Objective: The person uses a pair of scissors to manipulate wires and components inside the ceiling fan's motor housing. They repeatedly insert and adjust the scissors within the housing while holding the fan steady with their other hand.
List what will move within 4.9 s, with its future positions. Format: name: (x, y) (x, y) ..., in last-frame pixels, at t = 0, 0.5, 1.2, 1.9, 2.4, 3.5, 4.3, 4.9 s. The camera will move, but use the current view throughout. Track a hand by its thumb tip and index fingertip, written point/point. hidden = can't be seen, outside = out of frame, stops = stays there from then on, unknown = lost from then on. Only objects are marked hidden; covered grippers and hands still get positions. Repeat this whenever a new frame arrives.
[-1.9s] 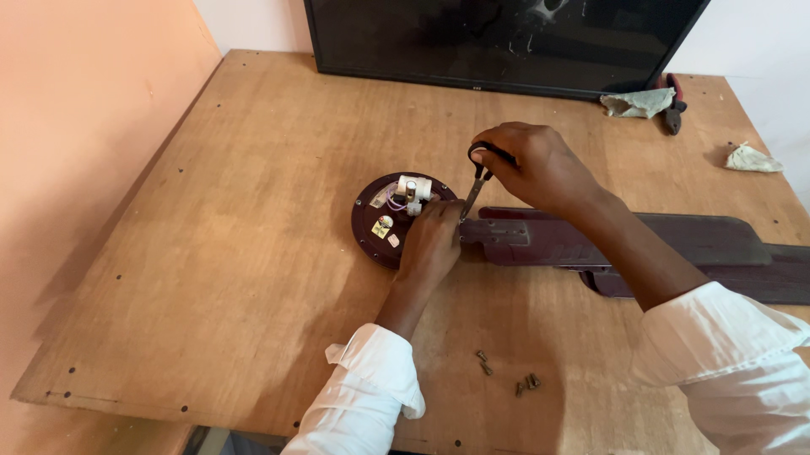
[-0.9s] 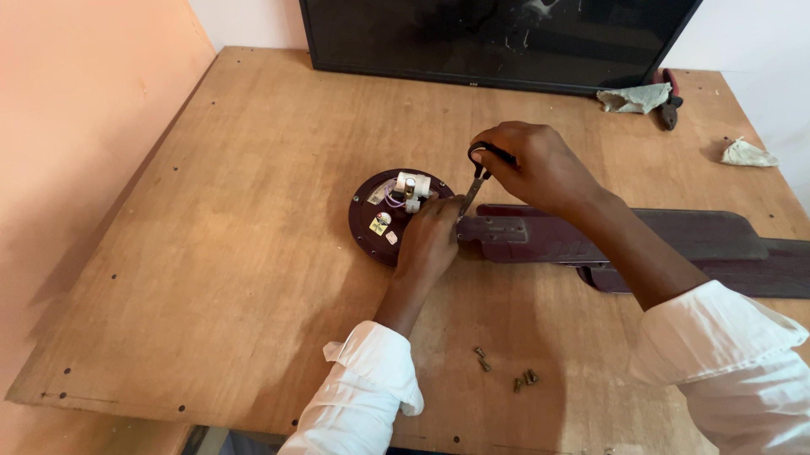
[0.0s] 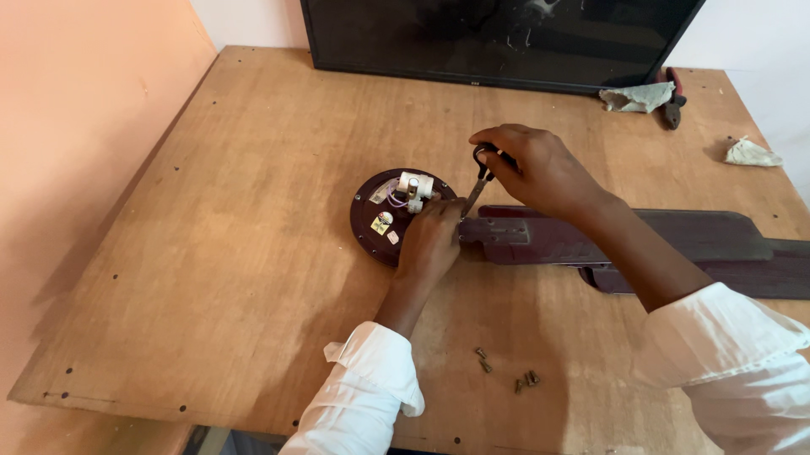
left hand: (448, 226)/(462, 203) (448, 228)/(462, 203) (449, 230)/(464, 209) (464, 223)/(464, 206) (464, 217)/(463, 205) (460, 222)/(463, 206) stops
right hand: (482, 157)/(475, 140) (491, 158)/(475, 132) (479, 166)/(464, 158) (499, 177)/(465, 151) (497, 169)/(463, 149) (510, 192)/(486, 166) (499, 177)/(508, 167) (500, 171)/(490, 157)

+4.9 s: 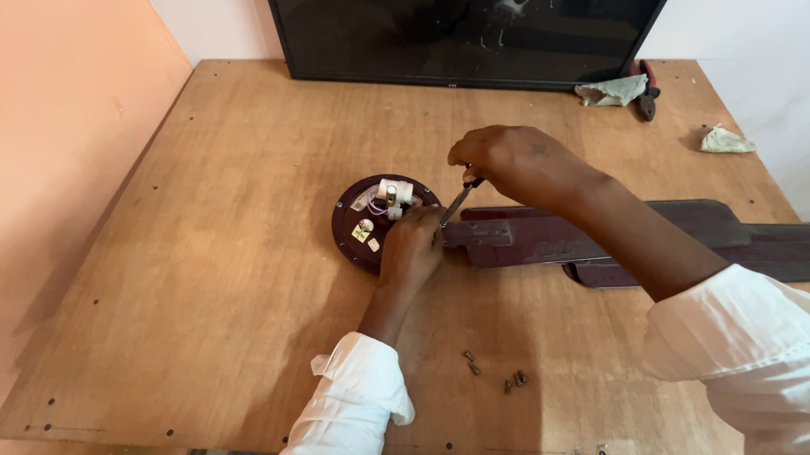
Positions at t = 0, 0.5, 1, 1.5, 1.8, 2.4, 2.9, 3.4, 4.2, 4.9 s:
black-handled scissors: (466, 188) (457, 187) (457, 190) (458, 193) (459, 193) (459, 192) (464, 192) (463, 188) (462, 191) (444, 194)
left hand: (435, 226)/(442, 211) (438, 226)/(443, 212) (430, 230)/(444, 214) (438, 227)/(445, 211) (435, 228)/(445, 209) (437, 228)/(443, 210) (438, 231)/(446, 211) (440, 228)/(448, 210) (439, 232)/(449, 214) (439, 230)/(436, 226)
right hand: (472, 173)/(461, 160) (486, 171)/(457, 166) (484, 176)/(454, 173) (483, 182)/(449, 176) (485, 180)/(455, 176) (484, 180)/(451, 175) (479, 175)/(453, 169) (458, 174)/(449, 162) (459, 164)/(451, 163) (452, 163)/(453, 163)

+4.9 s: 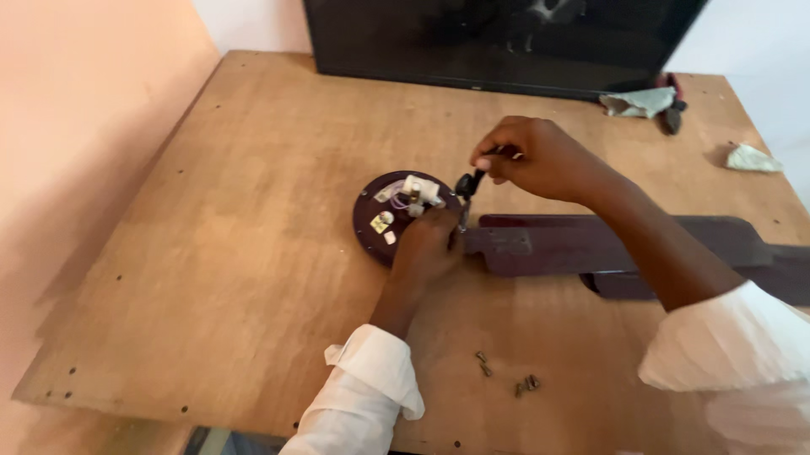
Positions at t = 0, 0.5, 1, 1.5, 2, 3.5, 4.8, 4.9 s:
left hand: (460, 230)/(457, 226) (456, 230)/(456, 215) (454, 226)/(455, 220) (457, 227)/(459, 210) (457, 226)/(458, 212) (455, 217)/(464, 191) (457, 228)/(465, 201) (460, 227)/(466, 206)

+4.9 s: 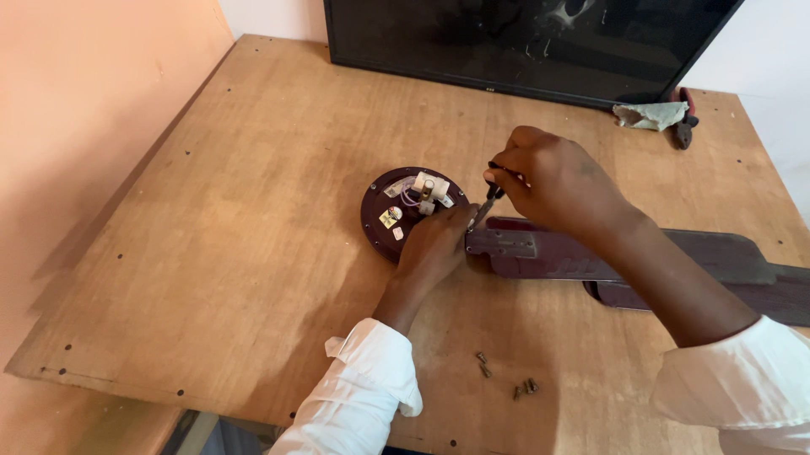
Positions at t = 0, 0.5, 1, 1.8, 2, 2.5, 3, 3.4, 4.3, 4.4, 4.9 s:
black-handled scissors: (490, 198) (493, 200) (488, 202) (488, 198) (485, 202) (488, 195) (488, 201) (492, 200) (516, 203) (501, 209) (493, 207)
left hand: (470, 231)/(477, 211) (469, 231)/(478, 204) (467, 231)/(476, 206) (464, 229)/(475, 207) (463, 233)/(477, 204) (465, 232)/(473, 208) (466, 227)/(472, 211) (460, 236)/(475, 212) (465, 224)/(478, 196) (474, 223)/(474, 192) (477, 213)/(475, 206)
right hand: (491, 176)/(499, 172) (494, 175)/(500, 167) (498, 175)/(513, 170) (516, 178)/(510, 165) (509, 181)/(505, 166) (499, 191)/(496, 169) (513, 195)/(507, 185) (500, 194)/(511, 186) (505, 194)/(511, 183) (497, 205)/(494, 192) (493, 208)/(491, 194)

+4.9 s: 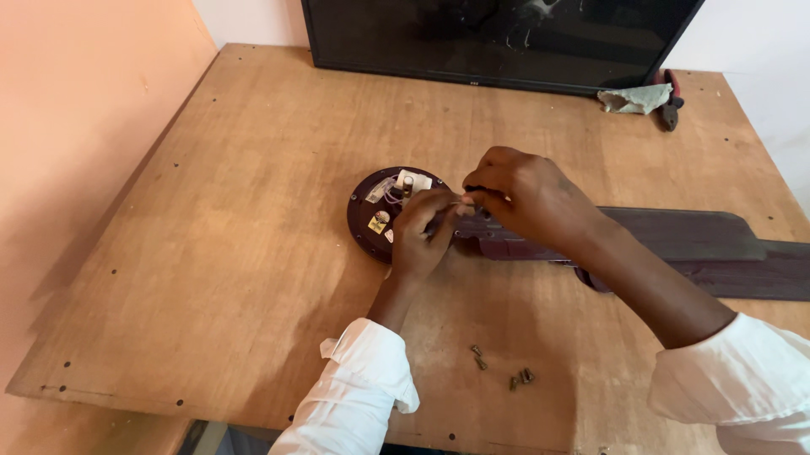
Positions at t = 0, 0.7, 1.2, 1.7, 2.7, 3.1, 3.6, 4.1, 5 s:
right hand: (473, 198)/(471, 184) (491, 167)/(485, 154) (480, 172)/(478, 160) (477, 171)/(475, 155) (490, 174)/(476, 158) (491, 184)/(450, 149) (490, 203)/(453, 159) (503, 179)/(448, 161) (488, 174)/(463, 156)

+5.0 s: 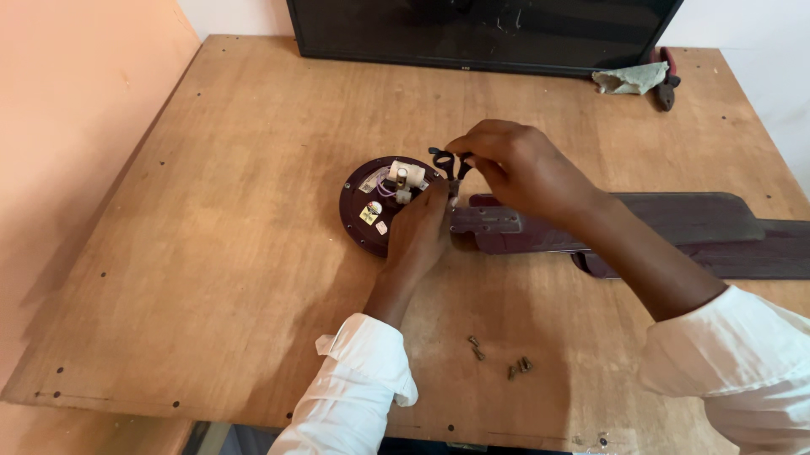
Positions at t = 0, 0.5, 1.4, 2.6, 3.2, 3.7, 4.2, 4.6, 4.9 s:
black-handled scissors: (454, 178) (461, 179) (463, 180) (532, 184) (473, 192) (478, 168) (466, 178) stops
right hand: (477, 161)/(451, 144) (496, 160)/(452, 134) (475, 176)/(467, 164) (550, 182)/(541, 179) (495, 189)/(488, 191) (492, 161)/(481, 133) (494, 168)/(462, 148) (497, 164)/(470, 151) (498, 164)/(469, 155)

